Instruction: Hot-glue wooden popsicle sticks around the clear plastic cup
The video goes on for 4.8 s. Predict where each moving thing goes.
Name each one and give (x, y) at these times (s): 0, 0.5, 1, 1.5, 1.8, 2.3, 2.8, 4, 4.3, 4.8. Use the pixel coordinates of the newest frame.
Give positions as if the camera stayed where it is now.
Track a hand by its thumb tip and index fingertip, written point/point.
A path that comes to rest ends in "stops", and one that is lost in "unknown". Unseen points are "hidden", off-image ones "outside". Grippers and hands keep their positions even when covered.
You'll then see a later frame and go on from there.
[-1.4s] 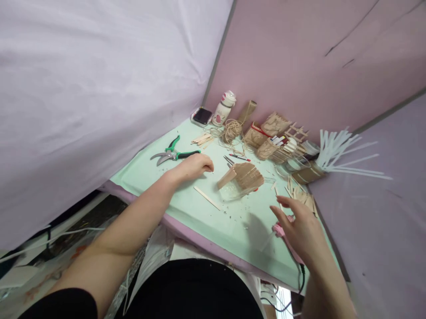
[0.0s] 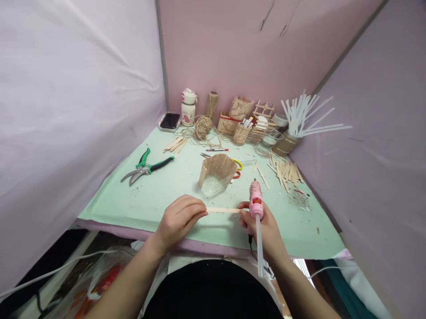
pink hot glue gun: (256, 200) (261, 206) (262, 205) (253, 208) (245, 218) (229, 224) (226, 223) (222, 222) stops
wooden popsicle stick: (222, 210) (223, 211) (221, 215) (202, 211) (198, 216) stops
left hand: (204, 212)/(209, 212) (205, 216)/(210, 215) (211, 222)/(206, 214) (196, 217)/(195, 216) (192, 221)/(193, 220) (189, 218)/(190, 216) stops
right hand: (238, 208)/(243, 207) (243, 208)/(243, 209) (241, 209)/(249, 209) (245, 214)/(240, 215) (244, 224)/(235, 229) (230, 230)/(218, 216) (227, 229)/(215, 219) (225, 224)/(211, 219) stops

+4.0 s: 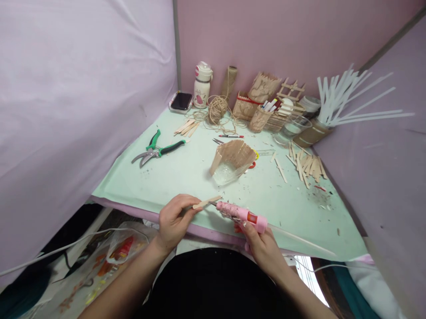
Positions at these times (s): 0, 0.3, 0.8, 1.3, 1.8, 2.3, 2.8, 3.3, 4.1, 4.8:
pink hot glue gun: (242, 217) (241, 216) (241, 216) (245, 214) (245, 212) (246, 210) (254, 212) (247, 215) stops
left hand: (198, 206)/(201, 205) (198, 206)/(200, 204) (198, 207)/(200, 205) (198, 206)/(200, 205) (197, 206)/(200, 205) (198, 206)/(200, 205) (200, 210)/(205, 209) (202, 215)/(211, 212) stops
right hand: (240, 216)/(223, 208) (239, 216)/(221, 207) (239, 217)/(221, 206) (244, 214)/(227, 209) (244, 213)/(235, 225) (245, 211)/(235, 216) (254, 211)/(240, 221) (248, 212)/(235, 224) (247, 212)/(241, 231) (248, 210)/(242, 229)

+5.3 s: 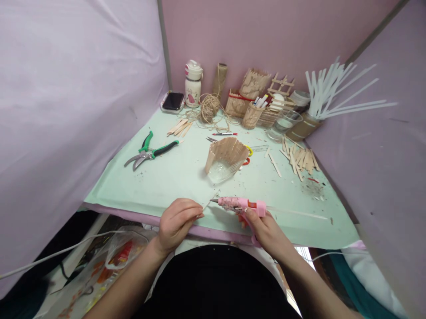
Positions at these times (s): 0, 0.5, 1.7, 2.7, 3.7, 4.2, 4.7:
pink hot glue gun: (242, 206) (247, 202) (245, 198) (288, 208) (272, 195) stops
wooden popsicle stick: (208, 203) (209, 202) (210, 202) (204, 188) (211, 186) (218, 178) (226, 179)
left hand: (198, 214)/(206, 211) (198, 214)/(205, 212) (197, 213)/(205, 212) (200, 193)/(201, 191) (208, 195)/(208, 179) (207, 156)/(210, 162) (216, 162)/(220, 169)
right hand: (243, 203)/(241, 224) (246, 200)/(243, 219) (245, 198)/(239, 212) (285, 214)/(296, 221) (215, 186)/(215, 193) (229, 172)/(231, 178) (236, 173)/(237, 178)

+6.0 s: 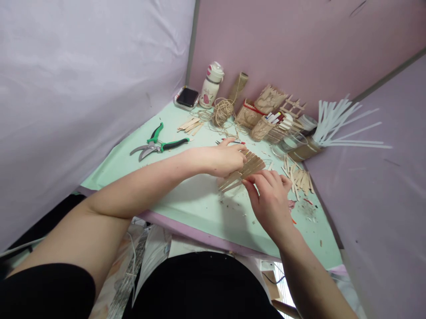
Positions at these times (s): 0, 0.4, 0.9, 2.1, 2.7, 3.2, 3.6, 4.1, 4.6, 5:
right hand: (245, 179)/(246, 185) (246, 178)/(247, 184) (245, 177)/(247, 183) (245, 177)/(245, 181) (232, 195)/(231, 200) (229, 191)/(232, 204) stops

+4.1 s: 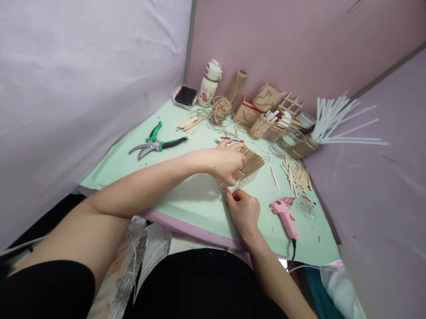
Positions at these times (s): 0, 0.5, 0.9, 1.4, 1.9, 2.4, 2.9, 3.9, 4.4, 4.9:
left hand: (231, 179)/(224, 180) (234, 180)/(222, 180) (234, 180)/(223, 181) (236, 180)/(224, 180) (242, 184)/(226, 181) (247, 186)/(229, 182) (251, 185)/(231, 179) (231, 175)/(231, 178) stops
right hand: (228, 189)/(230, 204) (228, 188)/(230, 204) (229, 187)/(231, 204) (229, 187)/(231, 205) (231, 185)/(231, 204) (232, 184)/(230, 203) (232, 184)/(231, 204) (247, 179)/(247, 173) (244, 173)/(241, 177) (244, 173)/(240, 177)

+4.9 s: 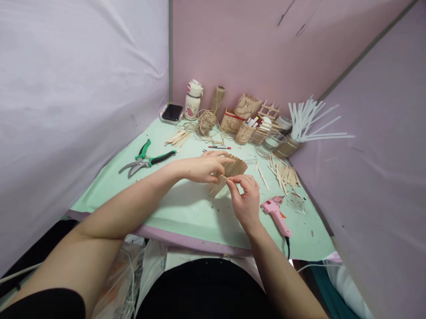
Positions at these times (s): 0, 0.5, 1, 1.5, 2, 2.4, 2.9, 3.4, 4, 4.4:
wooden popsicle stick: (218, 187) (220, 185) (216, 187) (213, 178) hidden hidden hidden hidden hidden hidden
wooden popsicle stick: (263, 179) (263, 179) (263, 179) (263, 179) (263, 179) (263, 179) (263, 179) (262, 173) (274, 178) (217, 214)
left hand: (218, 181)/(218, 184) (217, 184)/(228, 174) (217, 188)/(226, 147) (216, 178)/(229, 154) (208, 176)/(216, 167) (215, 170)/(223, 160) (212, 162)/(215, 152) (207, 150)/(205, 150) (201, 143)/(198, 151) (210, 219)/(219, 207)
right hand: (228, 179)/(226, 183) (233, 180)/(230, 174) (240, 186)/(247, 169) (232, 188)/(240, 166) (228, 198)/(235, 175) (227, 192)/(237, 170) (243, 189)/(247, 174) (262, 179)/(266, 177) (273, 182)/(272, 189) (223, 214)/(221, 220)

